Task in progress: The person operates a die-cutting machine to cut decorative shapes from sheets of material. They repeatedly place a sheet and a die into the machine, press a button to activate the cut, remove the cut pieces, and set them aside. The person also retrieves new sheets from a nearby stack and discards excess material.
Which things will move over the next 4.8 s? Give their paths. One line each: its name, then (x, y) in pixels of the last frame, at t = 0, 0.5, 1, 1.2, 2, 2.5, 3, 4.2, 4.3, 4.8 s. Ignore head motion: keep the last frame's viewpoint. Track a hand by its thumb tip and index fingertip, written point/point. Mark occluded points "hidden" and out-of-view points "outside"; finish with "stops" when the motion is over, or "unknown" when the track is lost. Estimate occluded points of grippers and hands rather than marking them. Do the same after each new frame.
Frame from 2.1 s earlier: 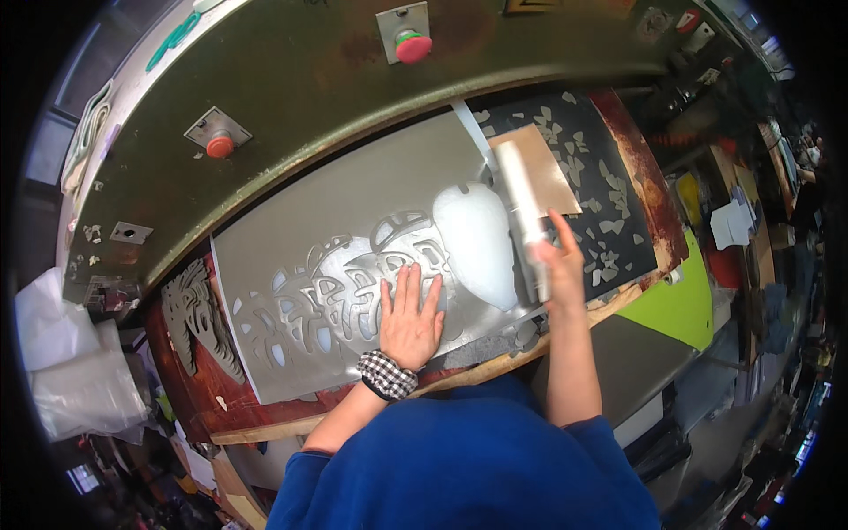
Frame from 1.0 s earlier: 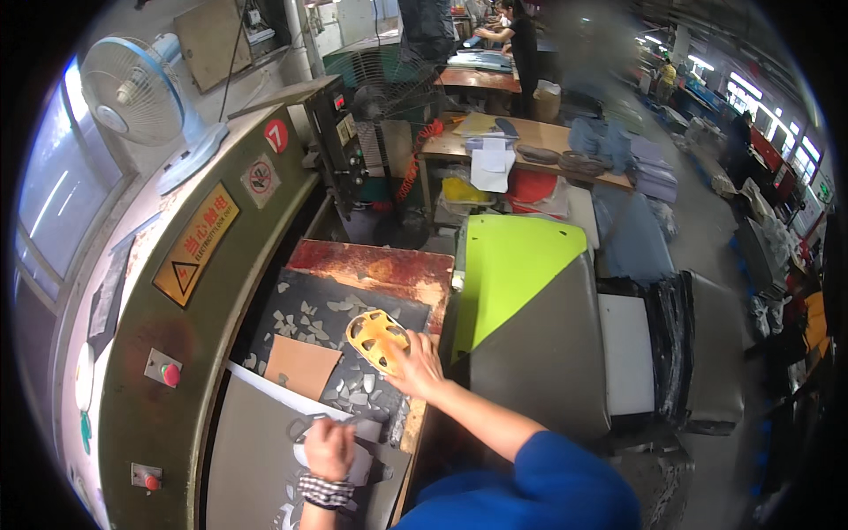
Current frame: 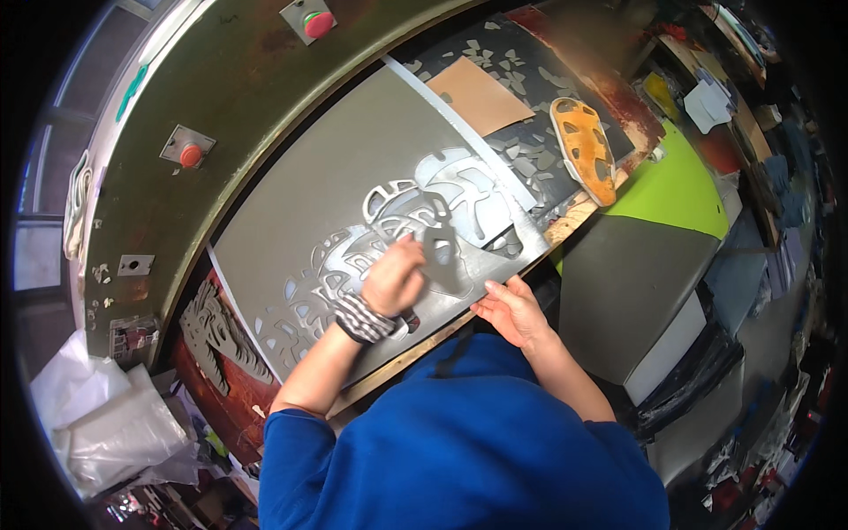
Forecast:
large gray material sheet: (358, 212) (356, 213) (371, 221) (364, 223) (375, 222) (359, 235) (372, 239) (354, 260) (355, 261) (358, 245)
bunch of gray cut-out shoe pieces: (421, 228) (441, 244) (202, 106) (373, 264) (238, 202) (341, 295) (165, 265) (210, 290) (213, 289) (181, 356)
left hand: (415, 267)/(426, 257) (432, 265)/(441, 245) (165, 126)/(172, 118) (374, 286)/(376, 276) (234, 264)/(218, 244) (355, 343)/(356, 327) (158, 319)/(160, 310) (172, 349)/(180, 338) (171, 348)/(180, 338) (144, 399)/(149, 393)
right hand: (489, 282)/(483, 260) (481, 268)/(458, 259) (499, 267)/(486, 267) (446, 314)/(434, 305) (435, 333)/(421, 321) (406, 359)/(387, 344) (429, 354)/(416, 340) (437, 374)/(437, 378) (439, 374)/(440, 377) (511, 314)/(506, 315)

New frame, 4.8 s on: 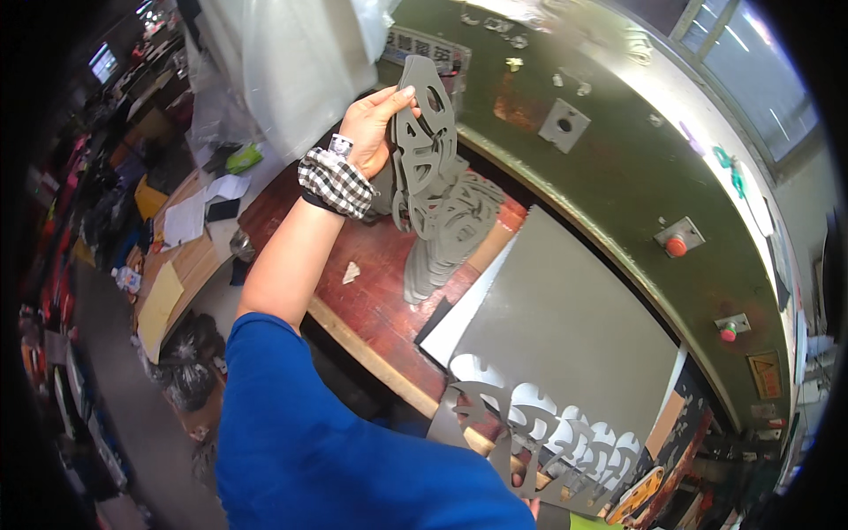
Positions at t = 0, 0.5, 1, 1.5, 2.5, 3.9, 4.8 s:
yellow sole-shaped cutting die: (636, 494) (636, 494) (636, 494) (640, 485) (630, 483) (594, 362) (552, 260)
large gray material sheet: (563, 351) (557, 354) (549, 356) (570, 365) (577, 362) (558, 343) (596, 315)
bunch of gray cut-out shoe pieces: (423, 139) (334, 201) (440, 171) stops
red wooden sliding press table: (457, 417) (457, 417) (457, 417) (457, 417) (457, 417) (457, 417) (529, 353)
left hand: (405, 88)/(412, 98) (363, 224)/(366, 199) (424, 324)/(430, 298) (484, 305)/(501, 280) (467, 289)/(468, 268) (477, 309)/(500, 283) (503, 249)/(504, 237)
right hand: (533, 487)/(522, 481) (533, 487)/(522, 482) (497, 513)/(486, 513) (603, 488)/(627, 496) (631, 495)/(631, 479) (568, 394)/(614, 373) (707, 337)/(720, 355)

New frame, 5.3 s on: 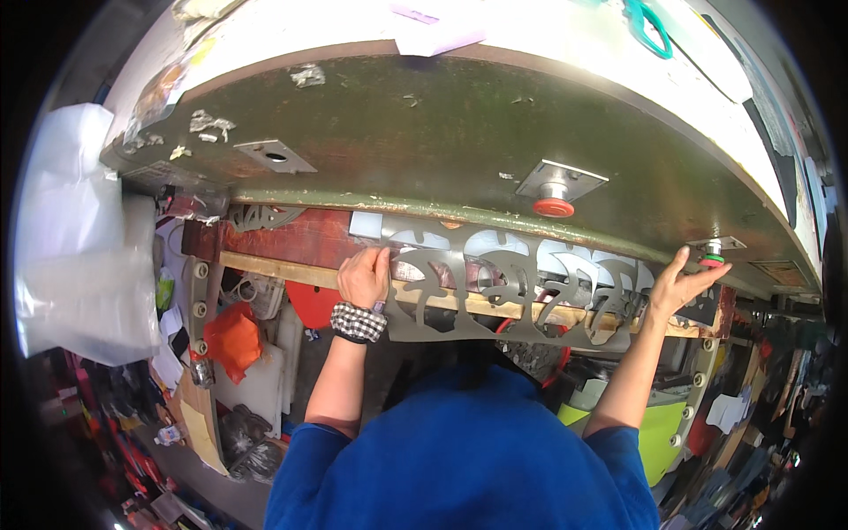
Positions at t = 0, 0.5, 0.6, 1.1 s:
yellow sole-shaped cutting die: (450, 223) (450, 223) (450, 223) (432, 284)
red wooden sliding press table: (470, 298) (469, 315) (466, 330) (437, 415)
left hand: (387, 251)/(380, 261) (376, 287)/(374, 295) (369, 300)/(370, 309) (382, 336)/(378, 323)
right hand: (681, 251)/(723, 270) (666, 320)/(664, 323) (667, 321)/(675, 319) (423, 346)/(460, 296)

